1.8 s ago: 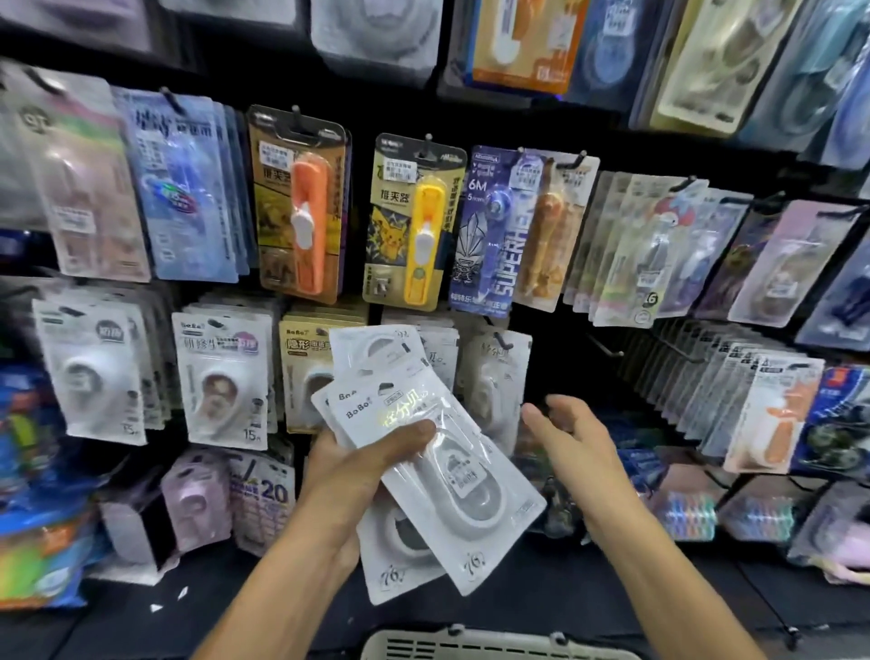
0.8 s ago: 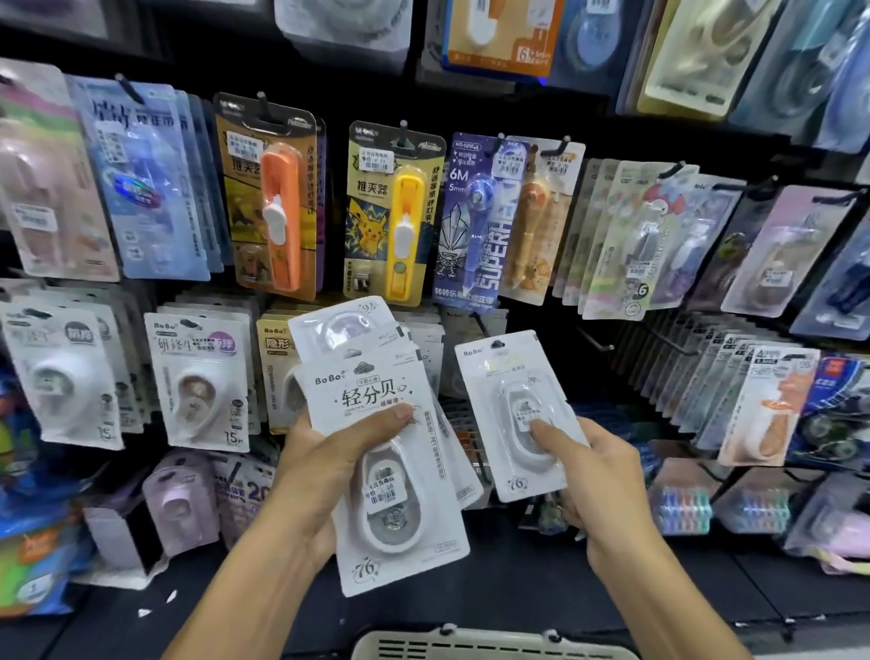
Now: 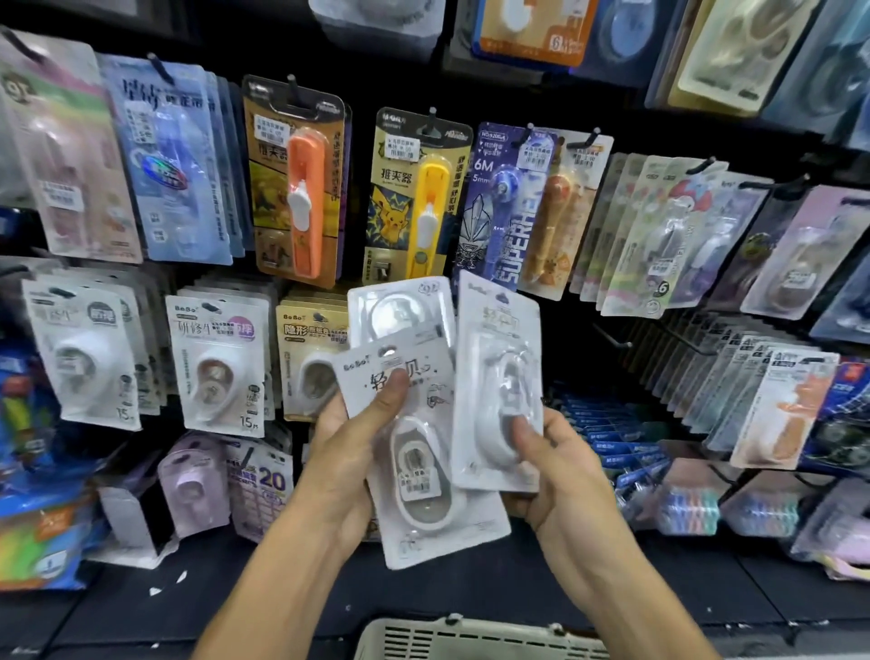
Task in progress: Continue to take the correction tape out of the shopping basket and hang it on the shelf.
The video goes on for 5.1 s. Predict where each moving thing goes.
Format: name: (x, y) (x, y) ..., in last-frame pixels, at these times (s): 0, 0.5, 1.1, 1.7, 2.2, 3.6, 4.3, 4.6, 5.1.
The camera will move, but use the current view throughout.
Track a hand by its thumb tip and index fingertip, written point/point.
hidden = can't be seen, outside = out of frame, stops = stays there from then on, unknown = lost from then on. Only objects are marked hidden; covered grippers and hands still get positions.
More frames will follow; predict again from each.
white BoBo correction tape pack: (498, 384) (527, 418) (503, 378) hidden hidden hidden hidden hidden hidden
white BoBo correction tape pack: hidden hidden hidden (522, 388) (502, 377) hidden hidden hidden hidden
white BoBo correction tape pack: (401, 313) (357, 311) (369, 317) (361, 371) (413, 403) (393, 396) (412, 369) (412, 369) (398, 386)
white BoBo correction tape pack: (419, 452) (393, 439) (404, 444) (422, 455) (418, 504) (503, 373) (520, 399) (498, 382) (475, 382)
left hand: (407, 382)/(402, 361) (391, 376)/(371, 351) (395, 375)/(375, 356) (381, 354)/(371, 346) (456, 423)/(415, 376) (374, 367)/(393, 358) (443, 414)/(431, 356) (442, 424)/(429, 355) (441, 447)/(436, 381)
right hand: (500, 427)/(499, 418) (537, 432)/(536, 414) (515, 397)/(541, 379) (533, 425)/(531, 410) (514, 407)/(549, 374) (511, 415)/(536, 413) (525, 413)/(535, 379) (495, 397)/(505, 368) (511, 452)/(523, 418)

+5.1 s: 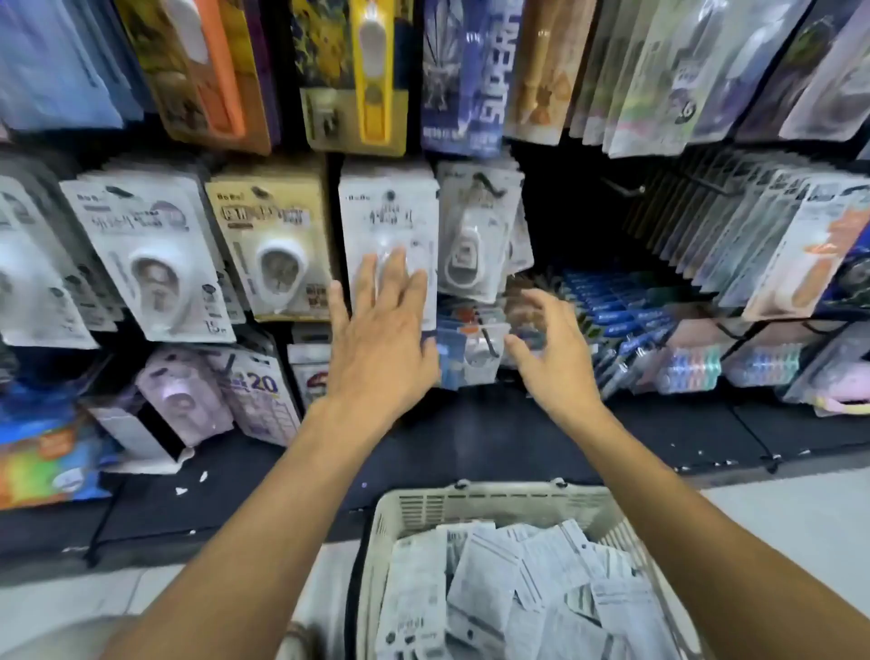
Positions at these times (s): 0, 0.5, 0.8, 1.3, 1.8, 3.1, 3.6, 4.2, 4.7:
white M&G correction tape pack: hidden (488, 591) (484, 581) (524, 535) (469, 548) (418, 601) (411, 625) (424, 628) (493, 622)
white BoBo correction tape pack: hidden (425, 576) (424, 574) (439, 534) (464, 471) (435, 510) hidden hidden hidden
white BoBo correction tape pack: hidden outside outside outside outside (482, 620) (441, 509) (440, 517) (454, 566)
white BoBo correction tape pack: hidden outside outside outside outside hidden (460, 593) (474, 593) (506, 526)
white M&G correction tape pack: hidden hidden hidden hidden hidden hidden hidden (586, 570) (634, 615)
left hand: (429, 333)/(417, 262) (408, 630)/(425, 598) outside/(430, 583) (441, 509)/(432, 526) (482, 529)/(462, 496) (451, 538)/(440, 525) (474, 566)/(453, 532) (486, 562)/(458, 527) (505, 484)/(482, 458)
right hand: (508, 333)/(519, 296) (607, 614)/(595, 597) (495, 639)/(457, 580) (527, 497)/(516, 505) (508, 522)/(506, 495) (489, 611)/(479, 624) (497, 549)/(502, 576) (558, 611)/(553, 568) (626, 582)/(597, 555)

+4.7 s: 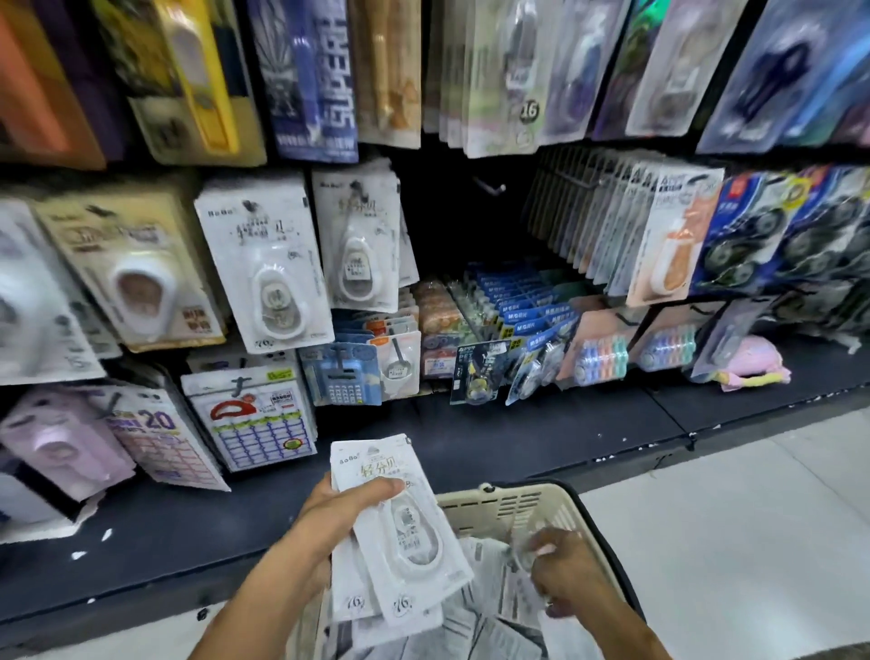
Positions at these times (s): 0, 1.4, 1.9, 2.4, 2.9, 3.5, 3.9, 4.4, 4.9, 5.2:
white M&G correction tape pack: (394, 630) (324, 472) (323, 458) (367, 389) (287, 318) (309, 324) (415, 292) (529, 264) (491, 255) (480, 240)
white BoBo correction tape pack: hidden hidden hidden hidden hidden hidden (336, 319) (331, 296) (339, 300) (381, 307)
white BoBo correction tape pack: (351, 578) (391, 241) (365, 259) hidden hidden hidden hidden hidden hidden hidden
white BoBo correction tape pack: (404, 528) (284, 318) (239, 305) (336, 239) (374, 265) (356, 240) hidden hidden hidden hidden
white M&G correction tape pack: (551, 599) (433, 176) (433, 176) (433, 176) (433, 176) (433, 176) (433, 176) (433, 176) (433, 176) hidden
left hand: (406, 486)/(389, 463) (329, 295)/(300, 253) (269, 274)/(250, 239) (335, 297)/(295, 241) (248, 252)/(201, 210) (274, 253)/(229, 219) (336, 281)/(319, 242) (322, 275)/(309, 234) (328, 277)/(315, 237) (363, 283)/(357, 249)
right hand: (543, 567)/(516, 544) (422, 269)/(423, 267) (395, 295)/(398, 275) (365, 265)/(365, 276) (397, 283)/(391, 268) (354, 296)/(382, 258) (409, 279)/(416, 286) (536, 255)/(543, 246) (498, 276)/(538, 250) (383, 324)/(394, 284)

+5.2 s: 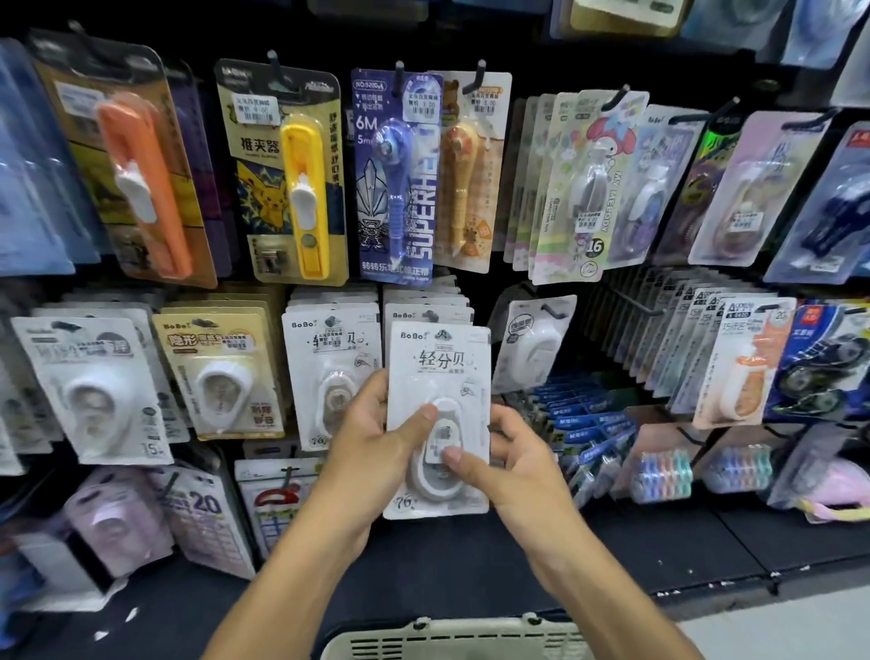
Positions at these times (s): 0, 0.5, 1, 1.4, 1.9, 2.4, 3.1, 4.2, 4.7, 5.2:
white BoBo correction tape pack: (438, 419) (438, 379) (427, 428) stops
white M&G correction tape pack: hidden hidden hidden hidden hidden hidden hidden outside outside (517, 502)
left hand: (427, 406)/(425, 373) (388, 441)/(376, 392) (400, 483)/(397, 452) outside outside outside outside outside outside (545, 604)/(512, 509)
right hand: (444, 449)/(456, 405) (442, 388)/(450, 373) (480, 477)/(490, 474) outside outside outside outside outside outside (580, 557)/(601, 548)

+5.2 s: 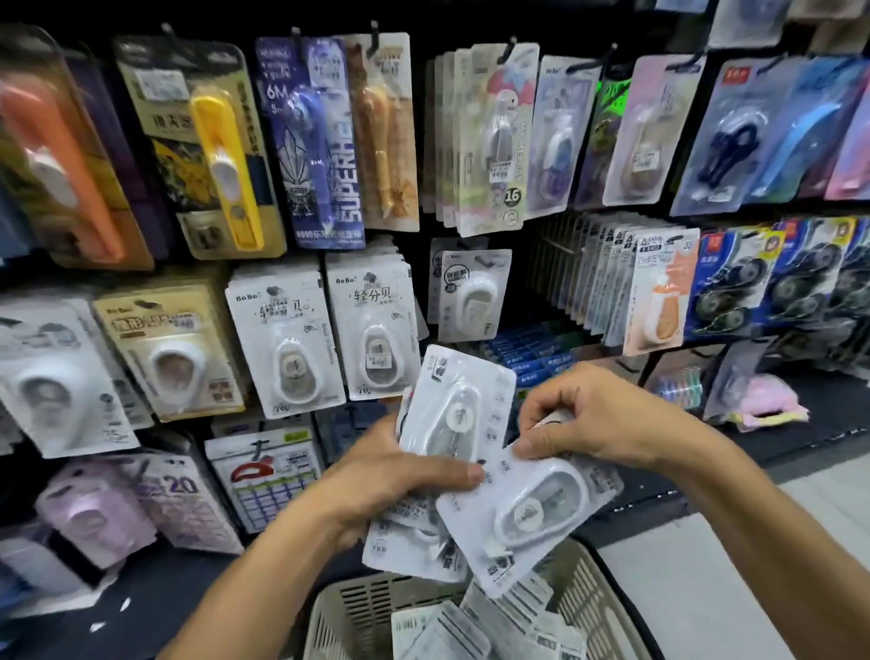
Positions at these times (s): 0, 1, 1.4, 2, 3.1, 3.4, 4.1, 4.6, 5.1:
white M&G correction tape pack: (530, 510) (492, 298) (454, 271) hidden hidden hidden hidden hidden hidden
white M&G correction tape pack: hidden hidden (526, 309) (497, 294) (496, 304) (506, 310) (490, 298) (468, 276) hidden
white M&G correction tape pack: hidden hidden hidden (456, 345) hidden hidden hidden (465, 353) (494, 319)
white M&G correction tape pack: (408, 551) (415, 447) (430, 425) (423, 416) (421, 416) (426, 414) (430, 413) (432, 409) (417, 391)
white M&G correction tape pack: (455, 422) (382, 340) (371, 329) (362, 320) (356, 339) (361, 330) (364, 334) (367, 343) (334, 348)
left hand: (477, 493)/(456, 432) (423, 376)/(398, 329) (416, 372)/(401, 322) (393, 362)/(401, 322) (393, 358)/(395, 334) (403, 356)/(400, 330) (398, 355)/(403, 332) (391, 342)/(402, 327) (370, 343)/(362, 321)
right hand: (507, 454)/(523, 445) (516, 325)/(513, 314) (541, 315)/(542, 318) (508, 329)/(526, 326) (531, 321)/(512, 317) (543, 320)/(524, 313) (524, 337)/(520, 304) (456, 370)/(432, 367) (513, 337)/(497, 318)

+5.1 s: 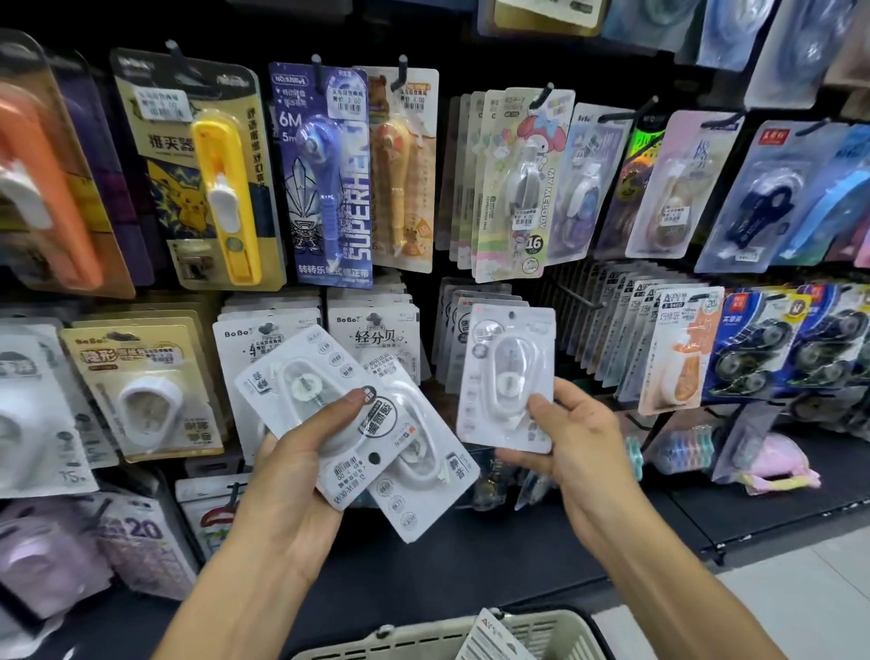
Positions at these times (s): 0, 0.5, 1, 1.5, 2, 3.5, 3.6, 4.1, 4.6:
white M&G correction tape pack: (507, 377) (494, 358) hidden hidden hidden hidden hidden hidden hidden
white M&G correction tape pack: (419, 460) (431, 458) (502, 377) (521, 371) (486, 352) hidden hidden hidden hidden
white M&G correction tape pack: (329, 412) (337, 411) (330, 397) (367, 394) (469, 426) (463, 312) (456, 312) (456, 312) hidden
left hand: (370, 407)/(362, 373) (378, 404)/(373, 371) (368, 395)/(360, 372) (398, 404)/(377, 378) (454, 444)/(434, 372) (376, 441)/(392, 369) (379, 432)/(391, 361) outside outside
right hand: (527, 400)/(511, 379) (503, 411)/(520, 384) (530, 402)/(517, 399) (553, 390)/(558, 365) (478, 444)/(497, 442) (452, 343)/(468, 345) (477, 367)/(487, 359) outside outside

